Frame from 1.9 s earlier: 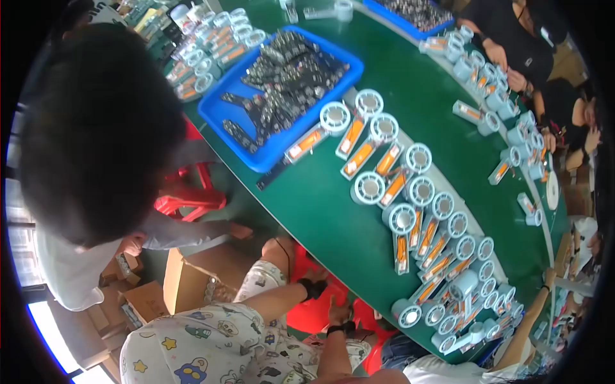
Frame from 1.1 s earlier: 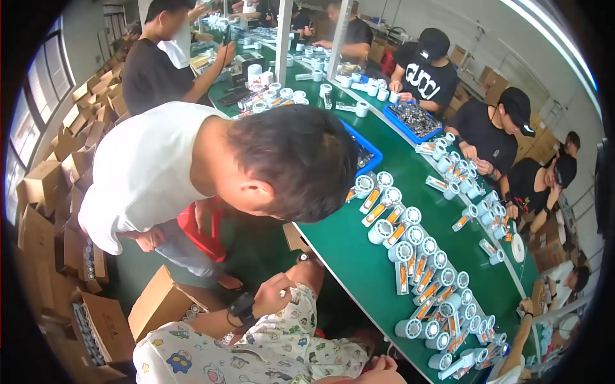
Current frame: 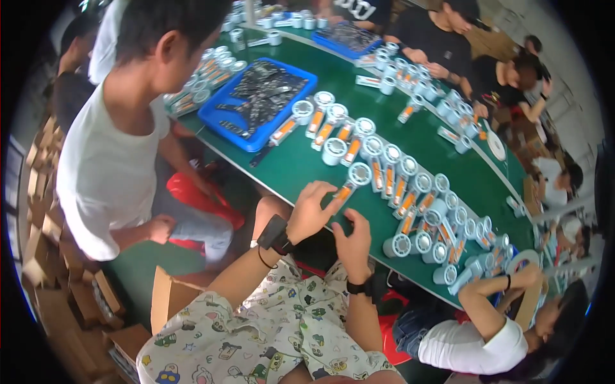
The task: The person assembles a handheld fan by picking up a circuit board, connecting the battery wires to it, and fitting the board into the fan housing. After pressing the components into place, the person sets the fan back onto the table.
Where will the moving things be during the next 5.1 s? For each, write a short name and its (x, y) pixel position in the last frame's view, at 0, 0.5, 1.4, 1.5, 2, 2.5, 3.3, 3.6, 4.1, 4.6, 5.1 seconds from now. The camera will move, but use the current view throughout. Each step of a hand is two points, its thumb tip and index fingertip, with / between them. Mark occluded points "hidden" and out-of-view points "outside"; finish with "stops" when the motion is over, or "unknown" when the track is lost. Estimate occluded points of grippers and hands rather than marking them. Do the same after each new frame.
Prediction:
light blue handheld fan with orange battery: (351, 185) (348, 188) (348, 188) (348, 188) (348, 188) (351, 185) (343, 193) (346, 192) (342, 195) (344, 191) (344, 190)
narrow black circuit board: (260, 156) (271, 162) (300, 168) stops
narrow black circuit board: hidden hidden hidden hidden (255, 106) (323, 188) (312, 194) (302, 192) (322, 205) (333, 207) (326, 201)
left hand: (330, 197)/(328, 185) (270, 175)/(264, 162) (294, 171)/(292, 163) (282, 150)/(280, 140) (257, 122)/(257, 111) (324, 193)/(328, 184) (316, 194)/(321, 193) (313, 191)/(315, 181) (315, 203)/(312, 191) (324, 212)/(332, 203) (324, 207)/(328, 203)

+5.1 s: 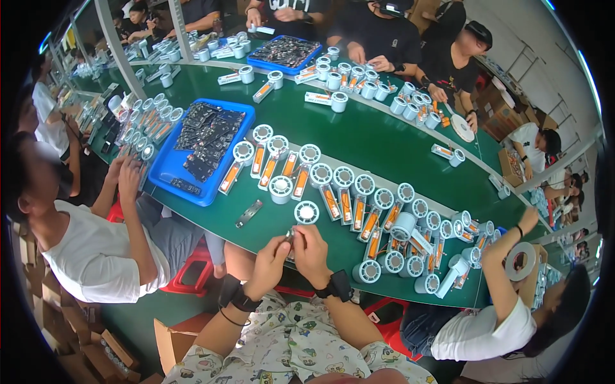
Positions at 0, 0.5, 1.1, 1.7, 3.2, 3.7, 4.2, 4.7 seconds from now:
left hand: (286, 245)/(290, 239) (285, 238)/(291, 233) (288, 241)/(289, 232) (290, 237)/(293, 229) (284, 241)/(288, 235) (285, 242)/(287, 235) (283, 244)/(284, 252) (288, 247)/(296, 245)
right hand: (295, 236)/(294, 229) (299, 232)/(301, 229) (299, 233)/(299, 229) (300, 232)/(299, 228) (295, 236)/(296, 232) (294, 236)/(294, 230) (293, 241)/(293, 233) (295, 249)/(296, 239)

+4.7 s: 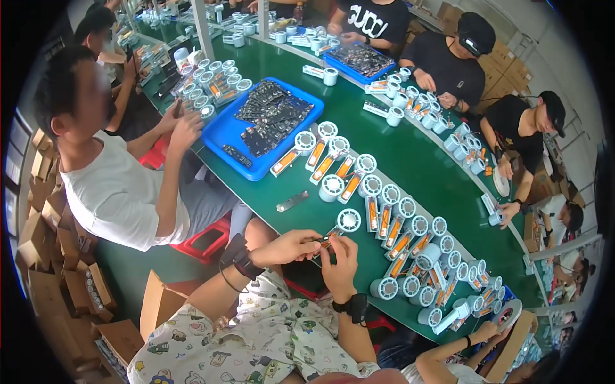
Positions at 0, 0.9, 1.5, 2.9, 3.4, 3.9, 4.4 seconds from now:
narrow black circuit board: (320, 241) (319, 229) (319, 234) (319, 236) (321, 237) (311, 228) (310, 229)
left hand: (319, 244)/(325, 245) (311, 230)/(320, 234) (314, 240)/(324, 226) (313, 241)/(323, 227) (316, 243)/(325, 227) (307, 237)/(312, 222) (303, 235)/(310, 220)
right hand: (324, 248)/(329, 239) (321, 243)/(322, 237) (332, 237)/(335, 233) (330, 241)/(331, 236) (330, 243)/(331, 238) (327, 247)/(330, 238) (332, 241)/(335, 235)

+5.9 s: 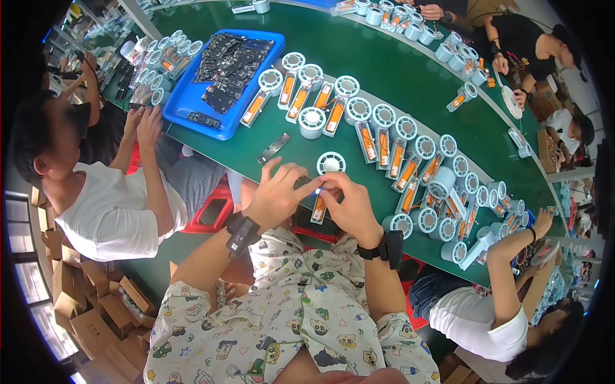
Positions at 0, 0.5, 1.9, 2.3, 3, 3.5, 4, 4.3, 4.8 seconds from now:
narrow black circuit board: (305, 183) (312, 192) (320, 185) (324, 194) (319, 195) (325, 205) stops
left hand: (297, 193)/(320, 180) (305, 197)/(317, 178) (310, 190)/(320, 175) (325, 203)/(327, 187) (328, 199)/(328, 192) (330, 192)/(331, 190) (336, 193)/(332, 192) stops
right hand: (322, 194)/(322, 176) (329, 192)/(334, 183) (322, 194)/(325, 182) (333, 192)/(334, 185) (337, 193)/(336, 182) (342, 199)/(341, 186) (345, 191)/(346, 182) (345, 191)/(346, 183) (338, 196)/(347, 188)

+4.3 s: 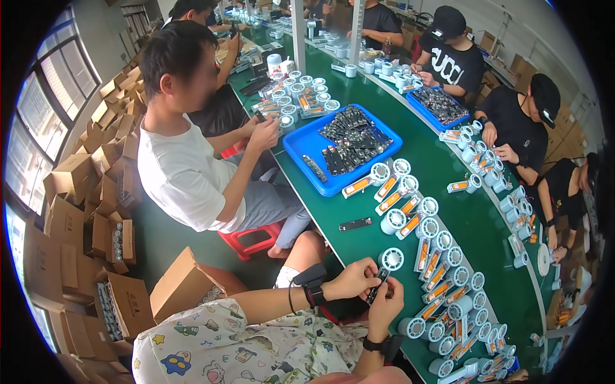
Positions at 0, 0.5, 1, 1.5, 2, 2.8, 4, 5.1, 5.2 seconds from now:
light blue handheld fan with orange battery: (384, 272) (382, 272) (440, 235) (474, 216) (440, 165) stops
light blue handheld fan with orange battery: (422, 319) (422, 319) (422, 319) (422, 319) (417, 320) (409, 322) (384, 269) (394, 280) (391, 279)
narrow black circuit board: (377, 286) (375, 285) (434, 255) (436, 214) (434, 174) stops
left hand: (381, 279)/(375, 276) (380, 279)/(376, 276) (384, 267)/(378, 267) (380, 266)/(374, 265) (375, 261)/(374, 261) (381, 310)/(403, 309) (358, 281)/(368, 270) (354, 214)/(358, 210) (349, 212)/(353, 207)
right hand: (385, 284)/(388, 278) (378, 285)/(386, 282) (436, 253)/(443, 254) (468, 223)/(473, 226) (415, 290)/(432, 284) (379, 328)/(385, 324) (372, 281)/(380, 276) (383, 290)/(391, 285) (379, 287)/(387, 282)

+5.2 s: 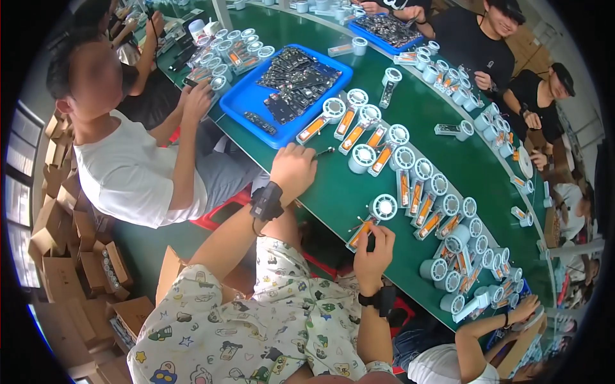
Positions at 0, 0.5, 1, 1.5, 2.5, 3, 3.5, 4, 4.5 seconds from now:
light blue handheld fan with orange battery: (373, 221) (372, 220) (365, 215) (361, 214) (369, 219) stops
narrow black circuit board: hidden (275, 109) (283, 118) (325, 200) (361, 213) (363, 212) (364, 212) (354, 220) (360, 214)
left hand: (307, 159)/(311, 153) (277, 107)/(263, 93) (291, 124)/(295, 114) (334, 202)/(339, 194) (359, 223)/(369, 207) (362, 219)/(371, 204) (363, 220)/(372, 206) (361, 229)/(362, 214) (362, 221)/(363, 214)
right hand: (363, 233)/(370, 225) (364, 234)/(371, 226) (354, 229)/(362, 220) (351, 227)/(357, 219) (371, 222)/(375, 218) (369, 219)/(373, 216) (371, 219)/(373, 216) (368, 225)/(371, 224) (367, 219)/(370, 219)

